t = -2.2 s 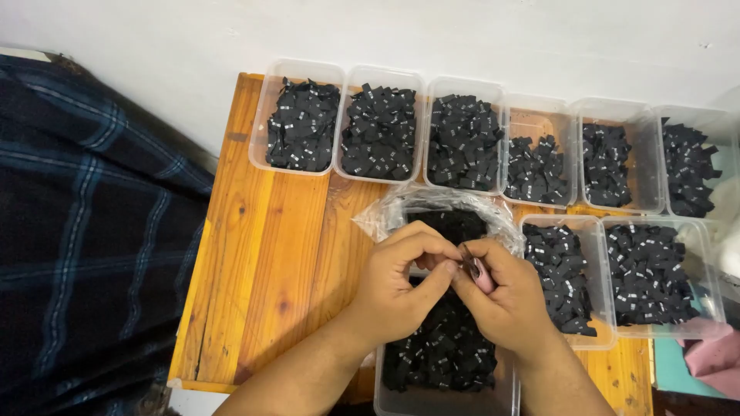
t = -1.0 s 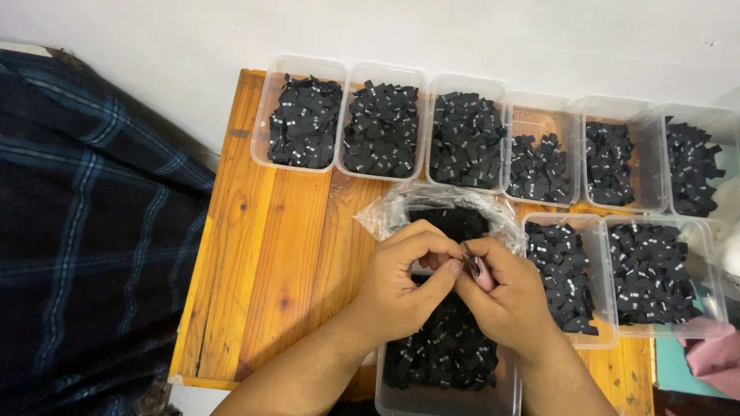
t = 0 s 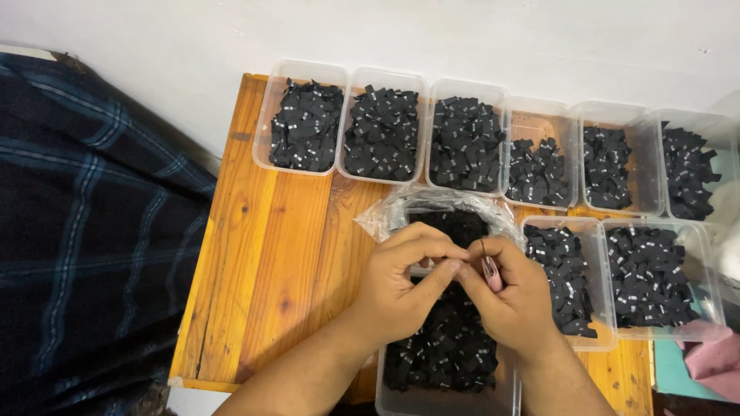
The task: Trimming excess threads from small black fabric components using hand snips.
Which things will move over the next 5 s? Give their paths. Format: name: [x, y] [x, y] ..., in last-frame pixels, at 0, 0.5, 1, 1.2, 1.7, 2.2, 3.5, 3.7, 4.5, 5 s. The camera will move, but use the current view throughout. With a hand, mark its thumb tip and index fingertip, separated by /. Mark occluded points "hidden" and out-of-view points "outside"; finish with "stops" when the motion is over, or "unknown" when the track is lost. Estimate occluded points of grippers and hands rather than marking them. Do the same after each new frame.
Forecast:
pink-handled thread snips: [490, 269] [502, 268] [505, 265] [506, 265] [523, 255] [520, 255] [500, 271] [504, 270] [511, 271] [516, 267]
left hand: [457, 259]/[469, 257] [468, 270]/[469, 256] [460, 263]/[459, 246] [463, 265]/[459, 248] [466, 260]/[461, 243] [462, 261]/[462, 246] [454, 262]/[459, 248] [456, 265]/[467, 251] [469, 274]/[470, 254] [459, 276]/[474, 257]
right hand: [461, 265]/[468, 265] [480, 270]/[472, 260] [480, 263]/[475, 260] [479, 265]/[475, 260] [489, 248]/[487, 250] [488, 252]/[483, 251] [462, 265]/[469, 264] [465, 263]/[467, 261] [468, 267]/[470, 267] [473, 264]/[477, 261]

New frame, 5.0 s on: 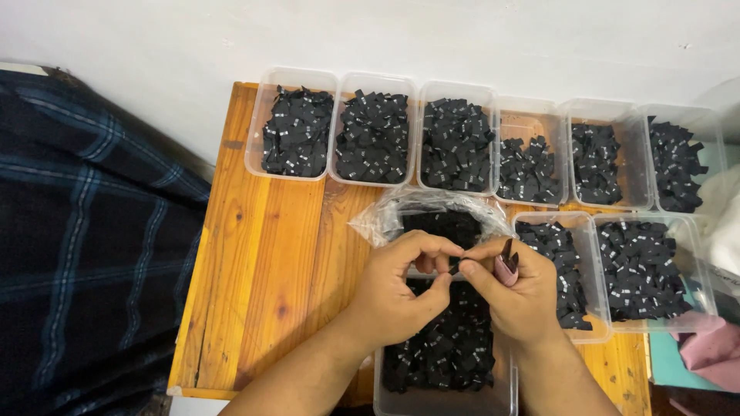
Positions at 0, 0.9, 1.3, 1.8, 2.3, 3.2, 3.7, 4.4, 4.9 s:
pink-handled thread snips: [506, 265] [503, 264] [482, 261] [479, 258] [469, 260] stops
small black fabric label: [456, 265] [455, 259] [452, 253] [450, 258] [442, 245] [439, 238] stops
left hand: [450, 275]/[463, 255] [453, 269]/[459, 253] [446, 257]/[452, 247] [443, 257]/[450, 258] [434, 247]/[438, 239] [431, 246]/[436, 230] [431, 246]/[436, 232] [431, 245]/[435, 238] [433, 246]/[438, 238]
right hand: [465, 263]/[468, 260] [466, 258]/[464, 257] [477, 269]/[458, 249] [467, 265]/[458, 252] [457, 267]/[454, 258] [450, 268]/[448, 261] [450, 268]/[450, 260] [452, 266]/[450, 257] [452, 266]/[448, 253]

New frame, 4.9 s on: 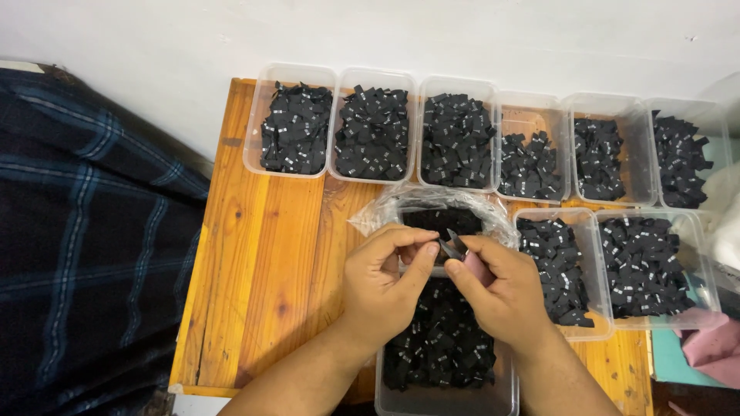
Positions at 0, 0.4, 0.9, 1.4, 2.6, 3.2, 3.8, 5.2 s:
left hand: [433, 245]/[438, 237] [434, 247]/[437, 237] [434, 247]/[437, 241] [429, 245]/[433, 241] [432, 245]/[438, 248] [433, 246]/[440, 251] stops
right hand: [453, 264]/[449, 252] [455, 263]/[447, 244] [455, 261]/[442, 245] [456, 261]/[441, 251] [453, 266]/[439, 242] [454, 266]/[436, 244] [453, 266]/[436, 244] [453, 265]/[440, 252]

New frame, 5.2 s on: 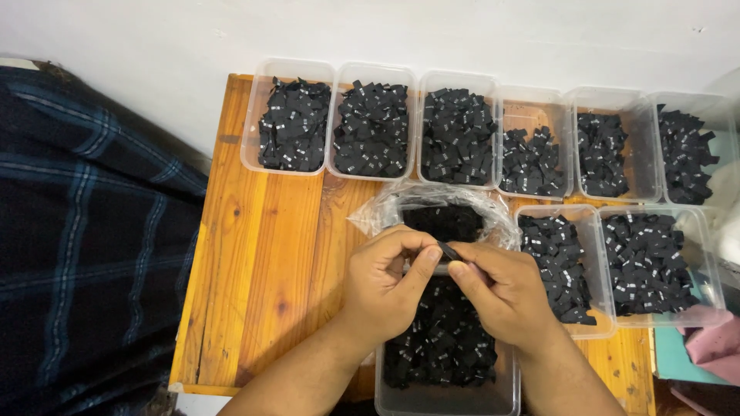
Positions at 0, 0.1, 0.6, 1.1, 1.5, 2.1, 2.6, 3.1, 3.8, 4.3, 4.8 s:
pink-handled thread snips: [460, 259] [461, 258] [490, 257] [494, 254] [505, 260] [501, 263] [504, 262] [505, 262] [499, 263] [470, 257] [459, 261]
small black fabric label: [441, 245] [441, 244] [451, 250] [444, 265] [454, 250] [456, 255] [459, 255] [458, 255] [459, 256] [439, 242] [440, 250]
left hand: [436, 248]/[441, 253] [436, 249]/[441, 252] [437, 250]/[449, 246] [445, 270]/[451, 264] [451, 264]/[439, 233] [453, 259]/[455, 242] [456, 259]/[458, 252] [455, 259]/[459, 251] [454, 258]/[457, 255] [431, 244]/[437, 243] [435, 252]/[437, 255]
right hand: [454, 264]/[440, 251] [452, 264]/[436, 249] [466, 260]/[461, 243] [476, 257]/[464, 245] [474, 257]/[465, 243] [467, 259]/[463, 256] [468, 258]/[465, 255] [469, 256]/[465, 253] [469, 256]/[467, 259] [473, 268]/[444, 250] [458, 271]/[439, 260]

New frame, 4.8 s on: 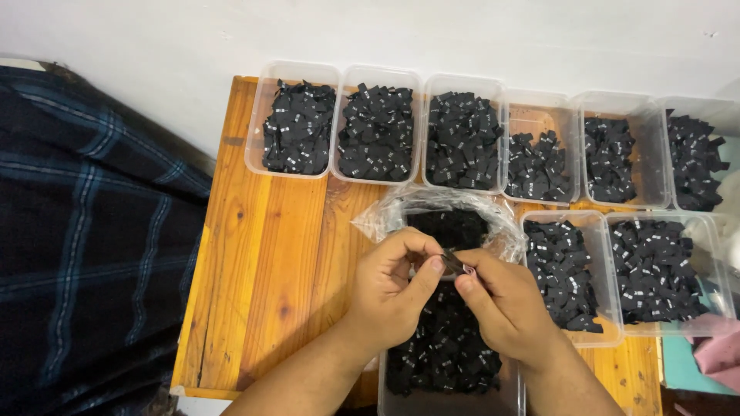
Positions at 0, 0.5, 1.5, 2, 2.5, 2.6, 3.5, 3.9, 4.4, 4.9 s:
pink-handled thread snips: [464, 267] [463, 267] [463, 268] [465, 269] [466, 271] [466, 271] [466, 270] [464, 268] [470, 264] [479, 254]
small black fabric label: [445, 257] [446, 258] [447, 258] [448, 259] [449, 261] [449, 261] [449, 261] [448, 258] [452, 255] [443, 237]
left hand: [440, 258]/[443, 262] [441, 259]/[443, 263] [441, 260]/[443, 267] [442, 260]/[444, 266] [444, 263]/[447, 269] [445, 262]/[447, 268] [445, 262]/[448, 270] [444, 262]/[446, 271] [446, 260]/[451, 256] [435, 253]/[444, 224]
right hand: [463, 277]/[444, 266] [462, 277]/[443, 271] [462, 275]/[456, 288] [464, 277]/[451, 281] [462, 277]/[453, 286] [462, 278]/[453, 285] [462, 277]/[451, 283] [463, 275]/[456, 287] [469, 273]/[453, 270] [481, 263]/[454, 256]

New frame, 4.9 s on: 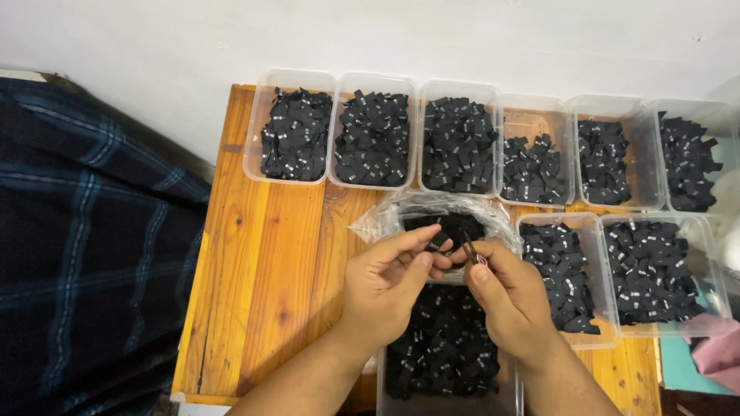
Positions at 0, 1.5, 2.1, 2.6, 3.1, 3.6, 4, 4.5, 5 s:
pink-handled thread snips: [474, 257] [531, 314] [518, 315] [510, 315] [513, 323] [515, 328] [514, 311] [507, 301] [511, 290]
small black fabric label: hidden hidden hidden hidden hidden [466, 338] [469, 318] stops
left hand: [431, 256]/[439, 228] [471, 236]/[479, 212] [419, 319]/[422, 318] [408, 311]/[411, 313] [443, 348]/[441, 339] [463, 349]/[465, 337] [465, 333]/[465, 318] [463, 328]/[460, 316] [467, 325]/[467, 311]
right hand: [476, 266]/[450, 259] [510, 317]/[498, 286] [499, 325]/[489, 288] [490, 321]/[483, 289] [482, 330]/[475, 301] [478, 332]/[476, 321] [474, 312]/[475, 308] [470, 312]/[471, 308] [478, 311]/[471, 308]

